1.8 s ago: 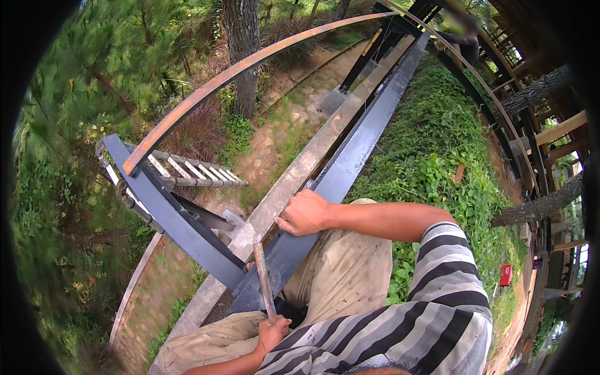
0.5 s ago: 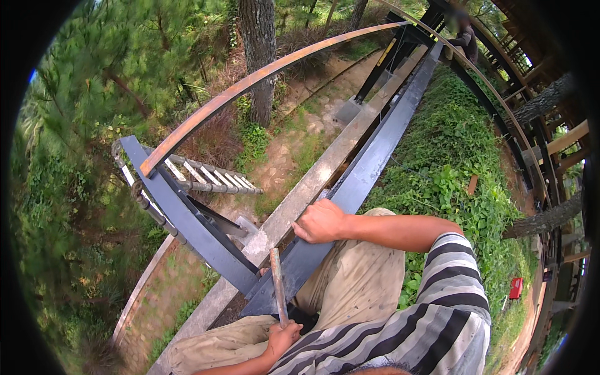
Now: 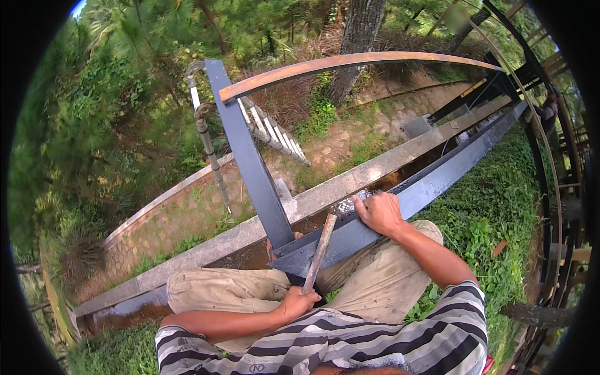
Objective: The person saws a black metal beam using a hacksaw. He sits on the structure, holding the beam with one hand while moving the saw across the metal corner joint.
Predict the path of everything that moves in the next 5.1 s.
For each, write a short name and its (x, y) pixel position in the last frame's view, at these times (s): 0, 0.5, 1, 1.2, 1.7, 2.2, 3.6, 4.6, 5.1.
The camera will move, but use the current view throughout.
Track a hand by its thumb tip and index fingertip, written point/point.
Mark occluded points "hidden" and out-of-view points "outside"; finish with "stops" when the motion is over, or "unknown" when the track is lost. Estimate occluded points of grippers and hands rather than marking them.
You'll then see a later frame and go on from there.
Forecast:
long dark grey steel beam with mitred end: (417, 192) (402, 164) (384, 121) (378, 124) (375, 122) (375, 124) (358, 130) (368, 123) (368, 120)
short rusty rod-shaped hand tool: (320, 255) (302, 216) (271, 151) (274, 154) (273, 150) (272, 149) (288, 191) (278, 169) (277, 161)
left hand: (318, 295)/(307, 305) (304, 253)/(294, 266) (272, 193)/(261, 198) (276, 196)/(263, 203) (267, 188)/(260, 192) (266, 186)/(258, 196) (270, 225)/(270, 234) (266, 204)/(259, 216) (265, 200)/(262, 209)
right hand: (353, 198)/(370, 212) (346, 156)/(361, 167) (317, 102)/(333, 112) (319, 108)/(334, 117) (316, 105)/(328, 112) (316, 106)/(328, 111) (321, 127)/(335, 140) (315, 117)/(326, 127) (313, 116)/(324, 126)

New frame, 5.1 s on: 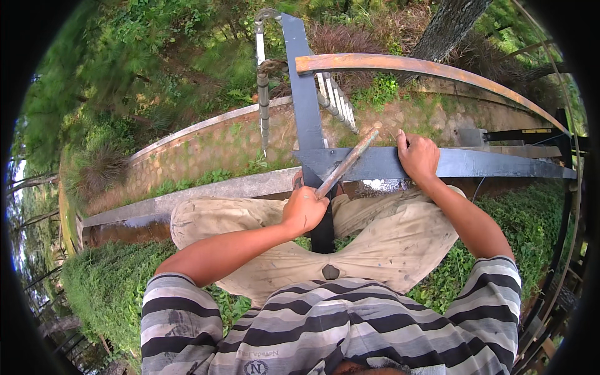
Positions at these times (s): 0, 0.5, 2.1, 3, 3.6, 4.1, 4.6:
long dark grey steel beam with mitred end: (450, 163) (464, 164) (448, 160) (455, 157) (456, 154) (447, 150) (450, 151)
short rusty rod-shaped hand tool: (348, 164) (338, 166) (349, 170) (340, 171) (338, 170) (335, 171) (357, 167)
left hand: (325, 201)/(317, 206) (318, 206)/(311, 211) (328, 209)/(319, 214) (325, 214)/(316, 215) (323, 212)/(316, 212) (322, 211)/(314, 216) (341, 205)/(331, 213)
right hand: (400, 133)/(406, 145) (400, 136)/(403, 138) (400, 133)/(407, 146) (395, 134)/(400, 142) (392, 137)/(398, 141) (384, 134)/(394, 148) (407, 121)/(415, 137)

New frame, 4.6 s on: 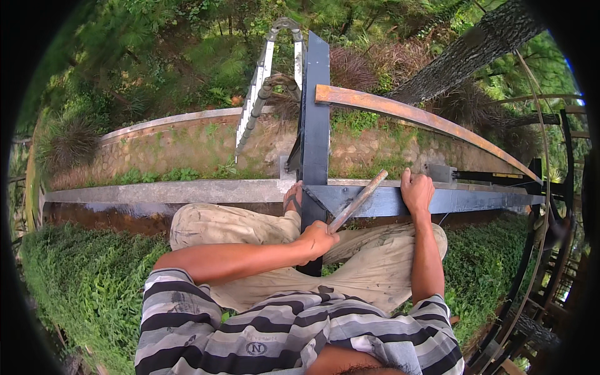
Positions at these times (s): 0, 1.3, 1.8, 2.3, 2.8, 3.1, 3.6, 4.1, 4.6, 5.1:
long dark grey steel beam with mitred end: (439, 200) (446, 154) (440, 148) (440, 152) (438, 151) (439, 148) (436, 144) (438, 148) (438, 151) (441, 154)
short rusty rod-shaped hand tool: (357, 202) (339, 144) (335, 131) (342, 131) (349, 131) (354, 131) (354, 157) (352, 143) (338, 134) (326, 135)
left hand: (337, 236)/(328, 242) (326, 167)/(310, 175) (316, 159)/(304, 165) (320, 160)/(310, 166) (327, 158)/(312, 161) (332, 160)/(322, 164) (333, 179)/(322, 187) (327, 167)/(319, 174) (318, 161)/(303, 166) (309, 167)/(301, 172)
right hand: (407, 168)/(410, 182) (399, 119)/(400, 138) (397, 111)/(397, 130) (402, 115)/(400, 129) (399, 112)/(403, 126) (404, 113)/(409, 128) (404, 125)/(407, 142) (402, 118)/(403, 133) (399, 115)/(401, 130) (395, 115)/(396, 133)

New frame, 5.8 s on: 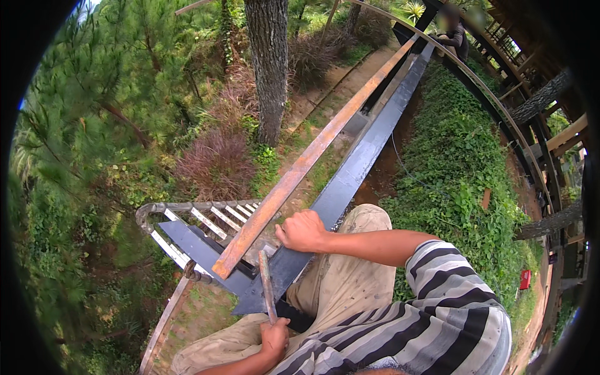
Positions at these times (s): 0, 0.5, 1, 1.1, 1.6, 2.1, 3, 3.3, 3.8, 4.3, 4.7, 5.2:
long dark grey steel beam with mitred end: (337, 195) (336, 195) (336, 185) (337, 185) (336, 188) (333, 192) (304, 190) (305, 186) (316, 182) (320, 177) stops
short rusty rod-shaped hand tool: (268, 289) (267, 288) (254, 286) (251, 285) (256, 286) (270, 285) (260, 272) (270, 282) (256, 278) (244, 269) stops
left hand: (287, 319)/(281, 329) (287, 321)/(281, 329) (276, 318)/(272, 324) (273, 317)/(269, 323) (281, 318)/(270, 330) (292, 317)/(284, 327) (274, 304)/(269, 317) (281, 316)/(277, 326) (274, 310)/(267, 319) (265, 305)/(257, 314) stops
right hand: (278, 228)/(295, 232) (277, 229)/(296, 233) (273, 229)/(289, 231) (275, 229)/(288, 231) (276, 230)/(288, 231) (277, 224)/(299, 228) (263, 206)/(281, 212) (265, 211)/(281, 219) (260, 214)/(278, 219) (257, 211)/(271, 216) (255, 211)/(266, 214) (254, 215)/(263, 214)

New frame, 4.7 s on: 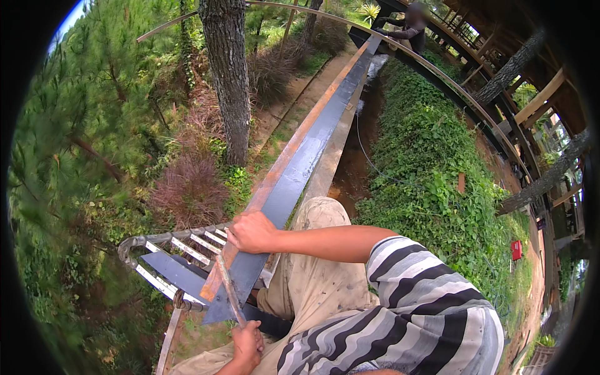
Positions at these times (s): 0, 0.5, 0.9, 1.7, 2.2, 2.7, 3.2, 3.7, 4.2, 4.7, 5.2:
long dark grey steel beam with mitred end: (289, 189) (284, 188) (282, 190) (285, 193) (284, 190) (283, 195) (284, 196) (284, 193) (280, 194) (268, 200) (278, 187)
short rusty rod-shaped hand tool: (231, 292) (230, 289) (233, 292) (229, 293) (229, 290) (232, 291) (235, 292) (236, 294) (231, 290) (220, 298) (227, 287)
left hand: (257, 323)/(251, 333) (259, 323)/(252, 334) (259, 323)/(255, 331) (255, 322)/(251, 332) (254, 320)/(251, 330) (259, 321)/(253, 332) (262, 323)/(253, 332) (260, 323)/(257, 331) (256, 319)/(248, 331) (244, 328)/(239, 339) (250, 319)/(245, 332)
right hand: (230, 232)/(242, 234) (230, 236)/(239, 234) (231, 228)/(227, 224) (237, 231)/(229, 227) (235, 225)/(229, 224) (241, 242)/(232, 239) (235, 243)/(253, 236) (235, 233)/(257, 234) (232, 228)/(254, 230) (223, 230)/(245, 229) (229, 219)/(253, 218)

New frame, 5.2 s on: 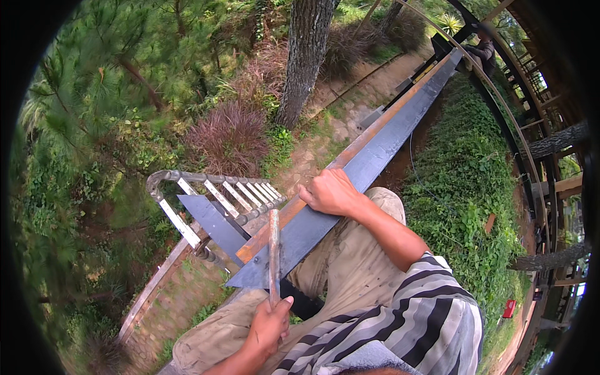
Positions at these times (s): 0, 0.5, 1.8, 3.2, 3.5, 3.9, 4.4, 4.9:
long dark grey steel beam with mitred end: (361, 172) (344, 173) (359, 167) (357, 171) (357, 169) (356, 167) (356, 173) (352, 171)
short rusty rod-shaped hand tool: (275, 258) (276, 246) (282, 245) (285, 249) (283, 245) (283, 244) (284, 251) (278, 251)
left hand: (290, 297)/(280, 309) (293, 278)/(287, 289) (298, 282)/(288, 291) (300, 288)/(291, 297) (299, 285)/(289, 294) (301, 283)/(288, 293) (301, 287)/(289, 299) (296, 290)/(283, 302)
right hand: (299, 187)/(323, 194) (298, 178)/(315, 182) (302, 187)/(320, 195) stops

